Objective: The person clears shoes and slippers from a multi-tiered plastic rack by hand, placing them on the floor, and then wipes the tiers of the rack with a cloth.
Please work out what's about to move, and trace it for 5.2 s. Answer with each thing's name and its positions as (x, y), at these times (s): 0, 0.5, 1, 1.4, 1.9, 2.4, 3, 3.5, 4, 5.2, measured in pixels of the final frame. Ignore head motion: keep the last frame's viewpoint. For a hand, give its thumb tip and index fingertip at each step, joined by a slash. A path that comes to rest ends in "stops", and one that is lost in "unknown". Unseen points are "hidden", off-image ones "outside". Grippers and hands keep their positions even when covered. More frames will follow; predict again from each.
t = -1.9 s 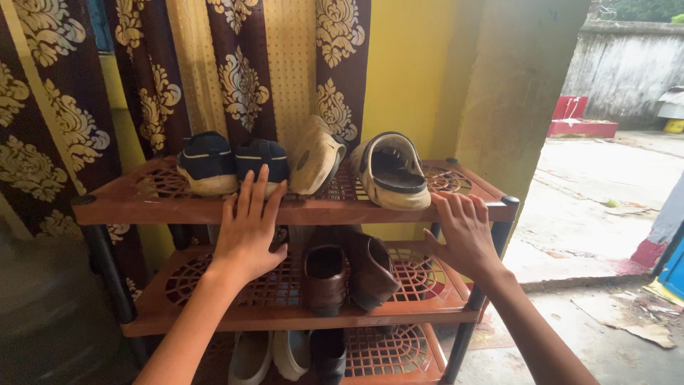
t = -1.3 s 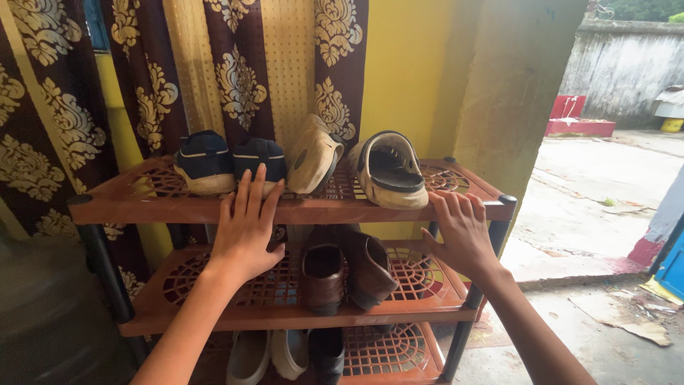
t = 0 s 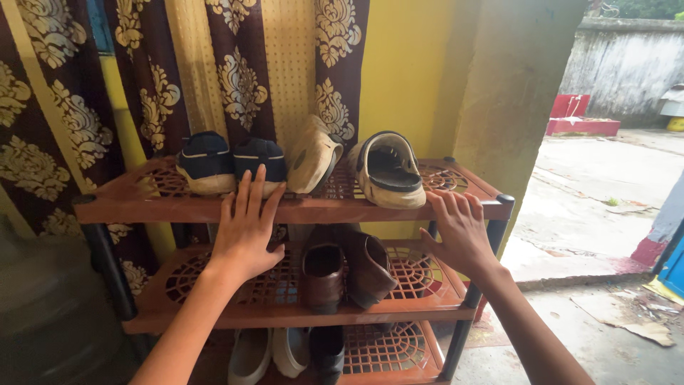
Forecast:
cream clog with black insole: (387, 170) (387, 170) (387, 170) (385, 164) (386, 170) (389, 165) (489, 120) (625, 162) (620, 334) outside
left hand: (281, 248)/(282, 181) (280, 259)/(281, 188) (286, 259)/(277, 194) (301, 255)/(282, 192) (296, 260)/(282, 191) (297, 261)/(282, 192) (295, 259)/(281, 192) (378, 256)/(384, 210) (401, 246)/(404, 191) (390, 228)/(401, 201)
right hand: (419, 234)/(429, 191) (415, 239)/(429, 189) (434, 192)/(431, 154) (383, 209)/(395, 174) (395, 210)/(394, 182) (414, 206)/(403, 183) (510, 177)/(503, 145) (633, 222)/(638, 202) outside/(631, 371) outside

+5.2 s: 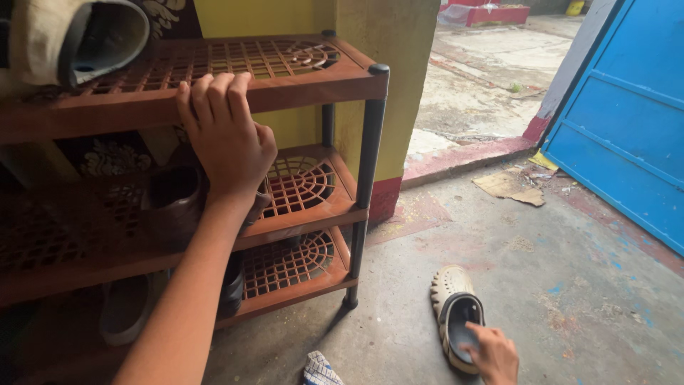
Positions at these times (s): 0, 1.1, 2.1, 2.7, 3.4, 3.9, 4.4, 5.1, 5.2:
cream clog with black insole: (77, 41) outside outside outside (424, 242) (402, 299) (408, 310) (404, 299) (407, 298)
left hand: (241, 123)/(241, 82) (112, 71)/(116, 70) (253, 81)/(229, 17) (386, 20)/outside (432, 290)/(422, 260) (403, 327)/(395, 303) (394, 327)/(390, 309) (409, 330)/(391, 298) (413, 321)/(395, 291)
right hand: (460, 349)/(466, 323) (189, 110)/(192, 65) (246, 70)/(242, 12) (398, 36)/outside (440, 271)/(442, 272) (420, 333)/(419, 309) (428, 334)/(423, 318) (423, 323)/(421, 301) (426, 316)/(427, 291)

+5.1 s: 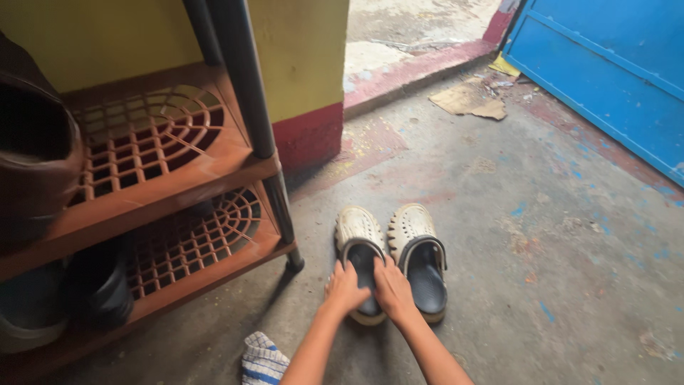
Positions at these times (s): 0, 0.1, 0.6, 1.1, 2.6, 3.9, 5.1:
cream clog with black insole: (361, 260) (364, 258) (492, 245) (504, 281) hidden (516, 283) (516, 283)
navy blue sneaker: hidden hidden hidden hidden hidden outside (346, 259)
navy blue sneaker: hidden hidden hidden hidden hidden outside (400, 269)
left hand: (368, 293)/(347, 261) (371, 284)/(350, 253) (489, 311)/(473, 258) (416, 268)/(418, 246) unknown
right hand: (382, 284)/(378, 261) (385, 277)/(383, 251) (529, 267)/(518, 240) (528, 260)/(516, 242) unknown

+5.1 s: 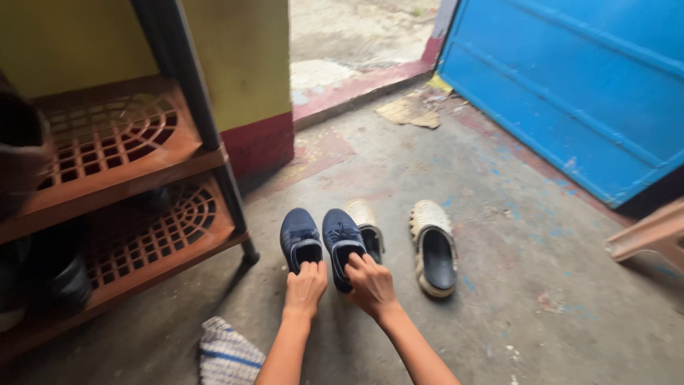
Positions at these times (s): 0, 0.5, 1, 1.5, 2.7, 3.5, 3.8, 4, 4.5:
navy blue sneaker: (301, 244) (287, 271) (289, 260) stops
navy blue sneaker: (343, 244) (317, 260) (323, 259) stops
brown leather shoe: outside outside outside outside outside (327, 279) (412, 279) (434, 303) (404, 307)
brown leather shoe: (19, 144) (19, 144) (19, 144) outside outside (432, 328) (489, 353) (513, 363) (487, 364)
left hand: (313, 287)/(319, 275) (296, 260)/(298, 246) (155, 162)/(158, 140) (10, 200)/outside outside (338, 342)/(332, 267) (410, 345)/(411, 333) (421, 332)/(421, 330) (299, 299)/(306, 285)
right hand: (355, 284)/(353, 277) (310, 259)/(309, 247) (153, 172)/(166, 148) outside (30, 181)/outside outside/(420, 318) (429, 377)/(451, 352) (448, 363)/(469, 359) (411, 353)/(428, 342)

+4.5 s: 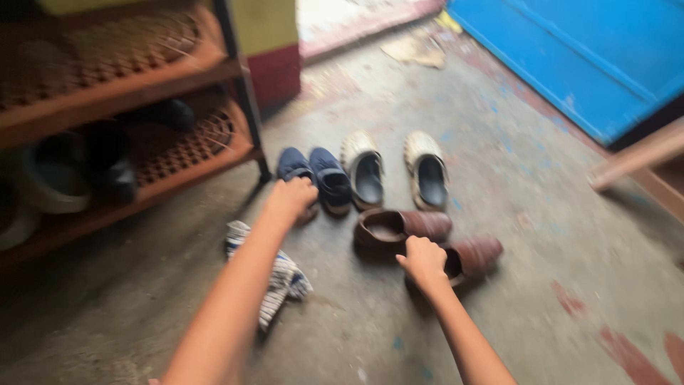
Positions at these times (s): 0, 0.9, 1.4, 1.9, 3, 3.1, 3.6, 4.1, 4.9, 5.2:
brown leather shoe: (460, 263) hidden hidden hidden (442, 264) (442, 264) (442, 264) (442, 264) hidden hidden
light grey clog: (13, 219) outside (17, 207) outside (346, 164) (367, 170) (401, 168) (382, 175) stops
light grey clog: (53, 174) (53, 174) (72, 183) (47, 173) (430, 180) (443, 189) (479, 200) (465, 190) stops
left hand: (304, 209)/(310, 199) (59, 230)/(29, 209) (45, 240)/(32, 225) (53, 235)/(29, 214) (351, 226)/(355, 200) (369, 228)/(375, 208) (400, 209)/(404, 208) (340, 189)/(342, 178) (143, 186)/(106, 160) (148, 183)/(134, 168)
right hand: (398, 258)/(413, 250) (85, 191)/(87, 178) (73, 210)/(81, 186) (24, 198)/(40, 169) (400, 213)/(426, 201) (412, 220)/(436, 210) (462, 232)/(479, 223) (415, 213)/(417, 204) (195, 141)/(189, 116) (168, 118)/(166, 111)

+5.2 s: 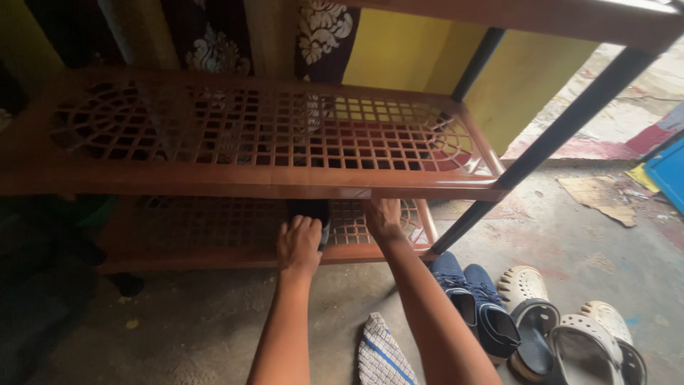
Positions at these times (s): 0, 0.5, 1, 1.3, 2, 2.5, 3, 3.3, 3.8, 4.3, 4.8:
black shoe with red toe: (309, 217) (325, 238) (495, 352) (553, 352) (514, 340) stops
black shoe with red toe: hidden (364, 241) (551, 359) (593, 361) (567, 349) stops
white cloth with blue stripes: (383, 354) (383, 354) (383, 354) (383, 354) (372, 368) (362, 342) (365, 232) (408, 226) (405, 224) (406, 226) (282, 226)
left hand: (320, 251)/(317, 232) (356, 282)/(344, 248) outside/(490, 336) outside/(534, 342) (322, 253)/(322, 233) (213, 234)/(211, 217) (272, 190)/(247, 197) (324, 241)/(316, 234) (250, 245)/(208, 222) (167, 251)/(107, 260) (192, 243)/(95, 255)
right hand: (362, 192)/(363, 185) (362, 234)/(374, 224) (561, 382)/(551, 353) outside/(579, 355) outside/(350, 371) (364, 336)/(351, 320) (365, 236)/(353, 203) (414, 233)/(411, 206) (393, 241)/(408, 226) (385, 223)/(403, 204) (269, 233)/(268, 218)

